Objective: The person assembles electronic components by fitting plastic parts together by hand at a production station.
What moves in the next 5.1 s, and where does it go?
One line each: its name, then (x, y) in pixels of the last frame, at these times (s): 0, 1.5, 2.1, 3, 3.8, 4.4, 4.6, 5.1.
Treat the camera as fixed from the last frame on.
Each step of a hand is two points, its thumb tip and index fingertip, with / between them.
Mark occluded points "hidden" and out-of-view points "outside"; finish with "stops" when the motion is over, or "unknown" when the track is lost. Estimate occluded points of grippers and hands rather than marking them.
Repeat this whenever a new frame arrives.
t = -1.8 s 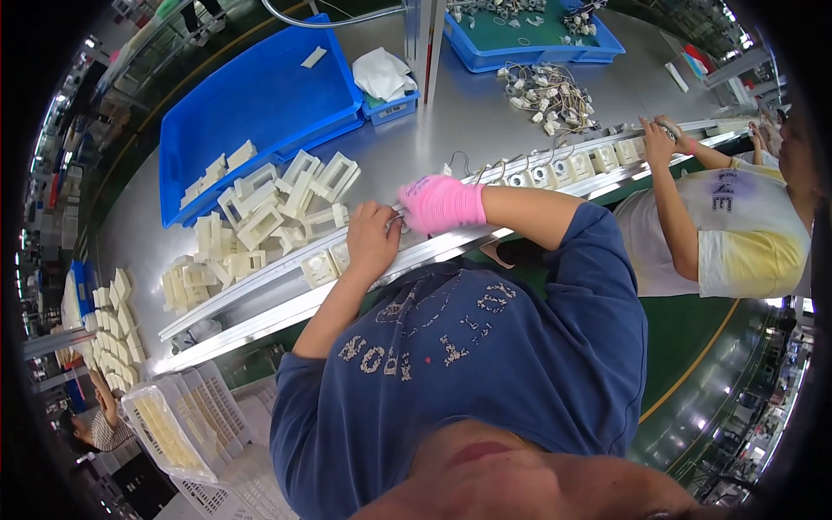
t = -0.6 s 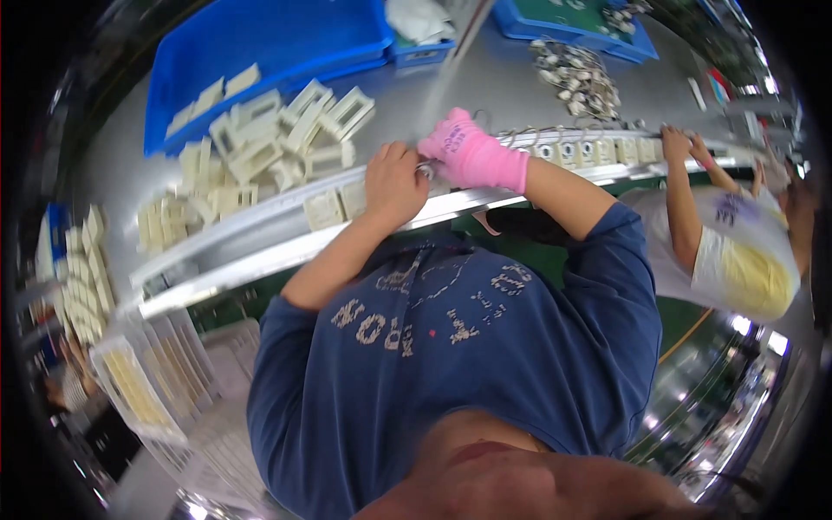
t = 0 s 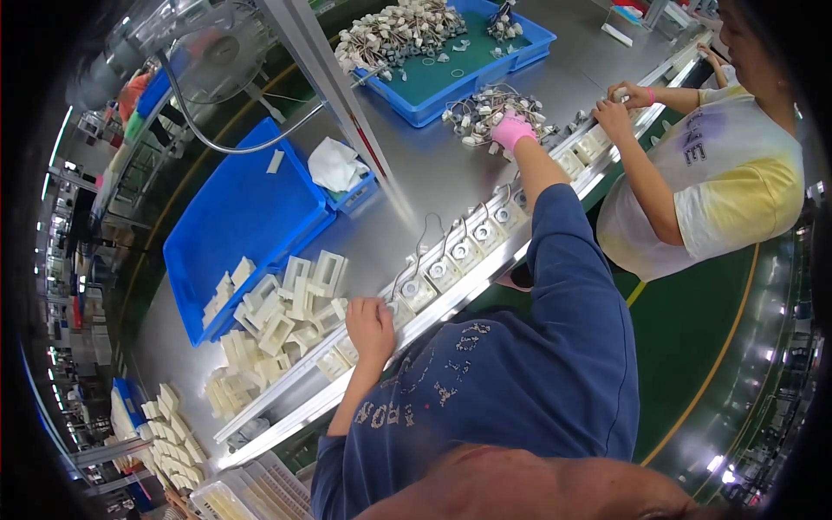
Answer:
wired socket with white connector: (499, 120) (343, 311) (344, 299) (356, 324) (358, 322) (364, 316) stops
square cream plastic housing: (397, 313) (374, 325) (374, 325) hidden (377, 332) (380, 327) stops
left hand: (384, 305)/(383, 302) (342, 271)/(363, 285) (342, 281)/(349, 291) (363, 321)/(359, 313) (367, 315)/(363, 314) (372, 312)/(368, 311) stops
right hand: (497, 130)/(512, 113) (353, 209)/(342, 191) (359, 302)/(356, 283) (377, 329)/(379, 319) (388, 315)/(377, 308) (384, 301)/(375, 291) (384, 306)/(376, 297) (388, 303)/(381, 296)

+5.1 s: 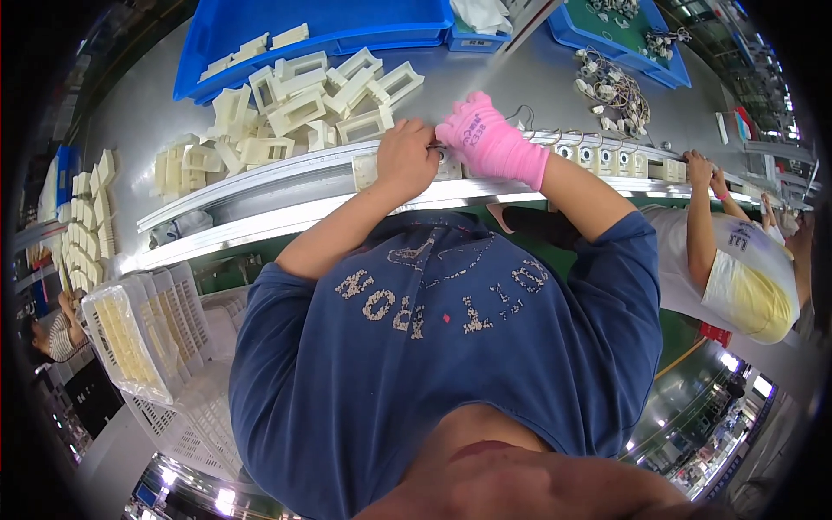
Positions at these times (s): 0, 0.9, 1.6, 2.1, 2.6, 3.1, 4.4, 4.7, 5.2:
wired socket with white connector: (438, 148) (451, 150) (507, 151) stops
wired socket with white connector: hidden hidden hidden (611, 78) (661, 71) (657, 54) (444, 110) (443, 105) (433, 142)
square cream plastic housing: (447, 166) (452, 161) (510, 158) stops
left hand: (432, 148)/(430, 142) (427, 156)/(427, 144) (383, 146)/(381, 130) (394, 148)/(391, 137) (395, 141)/(395, 130) (391, 126)/(394, 111) (454, 87)/(460, 118) (435, 77)/(462, 90) (434, 143)/(423, 140)
right hand: (456, 150)/(452, 140) (460, 123)/(443, 105) (601, 95)/(605, 88) (598, 81)/(603, 79) (657, 66)/(665, 66) (652, 51)/(656, 47) (547, 46)/(562, 25) (449, 117)/(458, 88) (449, 157)/(451, 140)

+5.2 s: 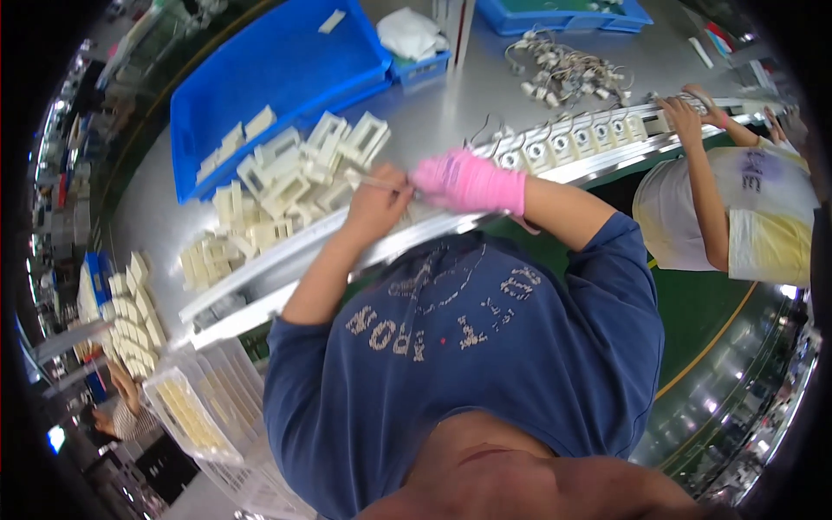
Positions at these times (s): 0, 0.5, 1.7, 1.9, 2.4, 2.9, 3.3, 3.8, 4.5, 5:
wired socket with white connector: (408, 188) (404, 197) (406, 199) (404, 199) (408, 195) (421, 193) (418, 198) (431, 193) stops
wired socket with white connector: hidden hidden hidden hidden hidden hidden hidden hidden (608, 28) (402, 109)
square cream plastic housing: (421, 209) (418, 215) (422, 213) (424, 212) (428, 208) (432, 204) (422, 204) (435, 199) stops
left hand: (408, 189)/(398, 189) (404, 198)/(403, 190) (403, 195)/(397, 191) (405, 195)/(400, 190) (415, 195)/(411, 189) (417, 194)/(416, 187) (412, 199)/(409, 189) (414, 194)/(414, 184) (401, 165)/(402, 154) (403, 137)/(404, 152)
right hand: (426, 198)/(424, 181) (425, 211)/(423, 197) (429, 198)/(418, 189) (439, 197)/(428, 188) (428, 193)/(420, 184) (441, 187)/(435, 177) (446, 134)/(443, 119) (535, 107)/(528, 110) (598, 27)/(599, 20) (420, 81)/(405, 69)

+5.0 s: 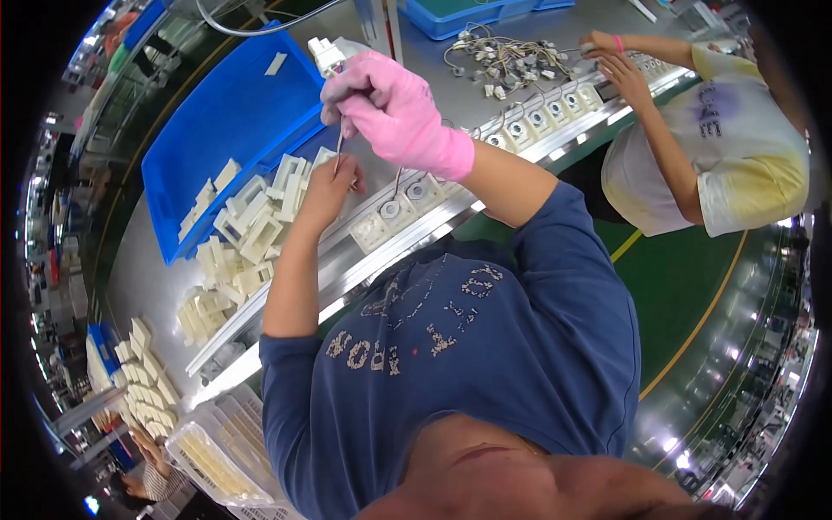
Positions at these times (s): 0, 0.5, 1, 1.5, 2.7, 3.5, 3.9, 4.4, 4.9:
wired socket with white connector: (343, 136) (344, 186) (350, 219) (368, 216) (347, 226) (362, 224) (375, 221) (350, 241) hidden
square cream plastic housing: (369, 231) (369, 231) (369, 231) hidden hidden (376, 235) (380, 230) (350, 249) hidden
left hand: (355, 162)/(359, 175) (331, 161)/(357, 158) (358, 228)/(354, 225) (367, 229)/(360, 220) (358, 223)/(353, 224) (363, 222)/(359, 219) (372, 231)/(366, 217) (354, 239)/(337, 218) (190, 319)/(175, 311)
right hand: (347, 108)/(330, 100) (349, 201)/(350, 182) (371, 233)/(366, 216) (380, 235)/(369, 222) (376, 223)/(366, 209) (379, 216)/(374, 216) (389, 209)/(385, 200) (362, 182)/(343, 164) (373, 206)/(374, 201)

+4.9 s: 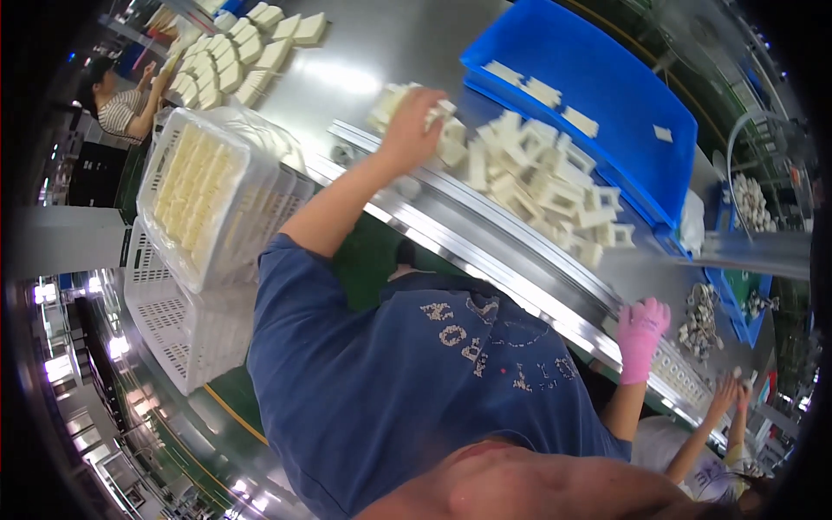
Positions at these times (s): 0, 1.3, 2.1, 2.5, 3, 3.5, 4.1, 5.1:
stack of cream plastic covers: (309, 30) (277, 96) (498, 121) (693, 299) (631, 270) (630, 268) (663, 285) (663, 285)
left hand: (437, 120)/(444, 97) (274, 120)/(273, 80) (440, 126)/(445, 100) (634, 269)/(634, 250) (610, 242)/(605, 250) (593, 263)/(589, 264) (580, 214)/(585, 220) (606, 208)/(600, 208)
right hand: (624, 309)/(628, 308) (531, 243)/(537, 242) (614, 303)/(618, 305) (639, 258)/(657, 251) (596, 236)/(603, 230) (591, 239)/(600, 228) (616, 249)/(634, 238) (626, 247)/(619, 249)

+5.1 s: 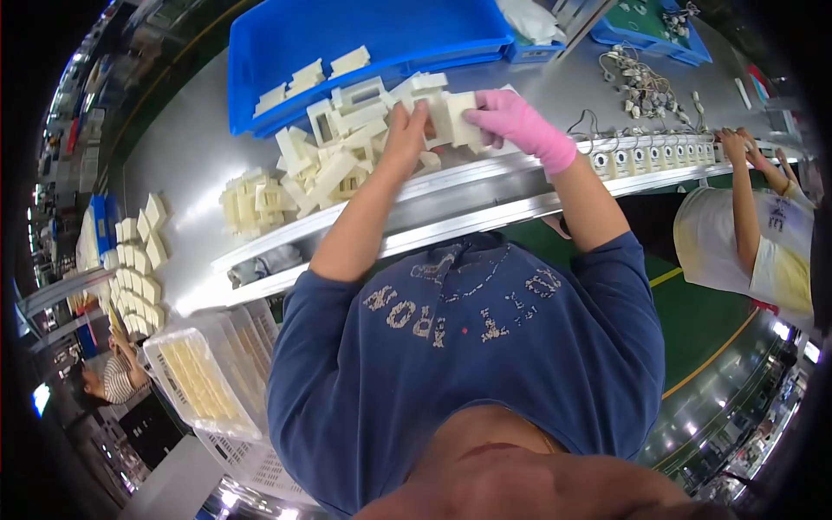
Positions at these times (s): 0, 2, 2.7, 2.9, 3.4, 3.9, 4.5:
cream rectangular plastic frame: (426, 109) (539, 181) (539, 181) hidden hidden hidden hidden
cream plastic cover: hidden hidden (445, 116) (428, 117) (424, 113) (444, 200) (524, 186)
cream rectangular plastic frame: hidden hidden (413, 100) (421, 102) (422, 101) (454, 188) (524, 186)
left hand: (421, 104)/(424, 106) (390, 144)/(402, 139) (408, 100)/(411, 95) (409, 101)/(420, 96) (417, 106)/(431, 100) (460, 174)/(471, 184) (408, 156)/(412, 151)
right hand: (467, 113)/(470, 119) (511, 112)/(508, 94) (449, 107)/(451, 118) (432, 115)/(438, 102) (431, 131)/(431, 100) (472, 185)/(449, 169) (512, 164)/(504, 130)

